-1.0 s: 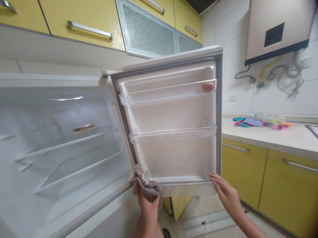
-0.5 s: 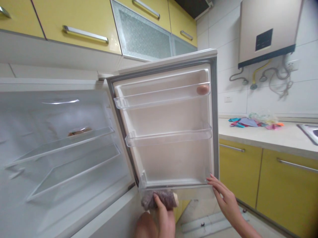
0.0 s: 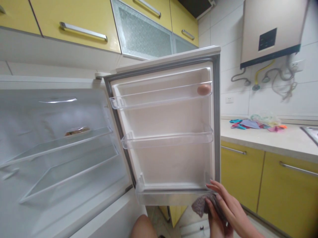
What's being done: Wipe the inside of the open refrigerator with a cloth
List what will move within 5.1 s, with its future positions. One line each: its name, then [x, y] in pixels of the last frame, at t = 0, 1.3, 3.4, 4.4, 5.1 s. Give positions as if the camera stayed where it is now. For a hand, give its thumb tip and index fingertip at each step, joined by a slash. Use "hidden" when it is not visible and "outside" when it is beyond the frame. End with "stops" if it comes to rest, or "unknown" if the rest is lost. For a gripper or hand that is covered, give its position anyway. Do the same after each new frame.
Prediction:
grey-brown cleaning cloth: hidden [158, 196] [173, 186] [159, 189] [196, 191]
right hand: [217, 198]/[211, 182] [217, 197]/[208, 188] [212, 204]/[206, 192] [214, 206]/[207, 192] [218, 208]/[210, 188]

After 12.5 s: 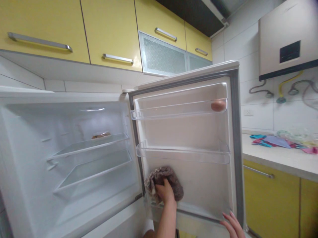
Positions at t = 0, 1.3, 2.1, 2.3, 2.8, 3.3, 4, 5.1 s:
grey-brown cleaning cloth: [164, 182] [147, 157] [219, 168] [208, 167] [184, 164] [193, 172] [151, 157] hidden
left hand: [163, 176]/[160, 178] [139, 151]/[139, 151] [214, 159]/[205, 155] [200, 159]/[195, 156] [153, 160]/[151, 159] [146, 151]/[142, 144] [136, 145]/[143, 145] [143, 152]/[145, 145]

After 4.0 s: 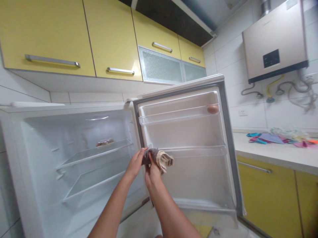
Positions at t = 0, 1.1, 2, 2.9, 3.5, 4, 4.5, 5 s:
grey-brown cleaning cloth: [158, 159] hidden [158, 154] [200, 141] [156, 147] [182, 148] [198, 148] [153, 152]
refrigerator door: [184, 149] [185, 151] [183, 148] [184, 150] [185, 152] [184, 152] [185, 153] [184, 156]
left hand: [144, 148]/[150, 149] [149, 155]/[151, 149] [146, 154]/[149, 150] [150, 155]/[151, 150] [152, 153]/[145, 147] [151, 153]/[148, 148] [149, 153]/[148, 150] [147, 154]/[143, 148]

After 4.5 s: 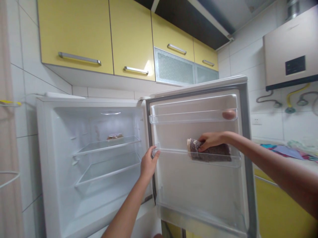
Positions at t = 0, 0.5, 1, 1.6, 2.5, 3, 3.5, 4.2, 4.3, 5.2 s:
grey-brown cleaning cloth: [209, 151] [162, 150] [182, 149] [204, 140] [178, 135] [171, 133] [204, 131] [179, 133] [168, 133] [191, 132]
left hand: [159, 151]/[156, 148] [157, 151]/[152, 145] [158, 152]/[157, 147] [161, 152]/[160, 152] [162, 152]/[162, 151] [162, 152]/[163, 150] [163, 151]/[162, 150] [163, 151]/[157, 143] stops
right hand: [200, 152]/[201, 151] [157, 150]/[160, 147] [184, 152]/[179, 150] [216, 141]/[207, 139] [176, 132]/[181, 128] [170, 140]/[167, 132] [203, 135]/[203, 128] [176, 135]/[179, 129] [166, 135]/[169, 129] unknown

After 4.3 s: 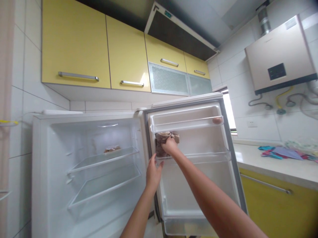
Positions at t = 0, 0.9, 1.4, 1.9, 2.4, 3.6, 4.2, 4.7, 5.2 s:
grey-brown cleaning cloth: [166, 143] [189, 140] [204, 138] [189, 140] [159, 146] [166, 159] [214, 158] [208, 166] [183, 170]

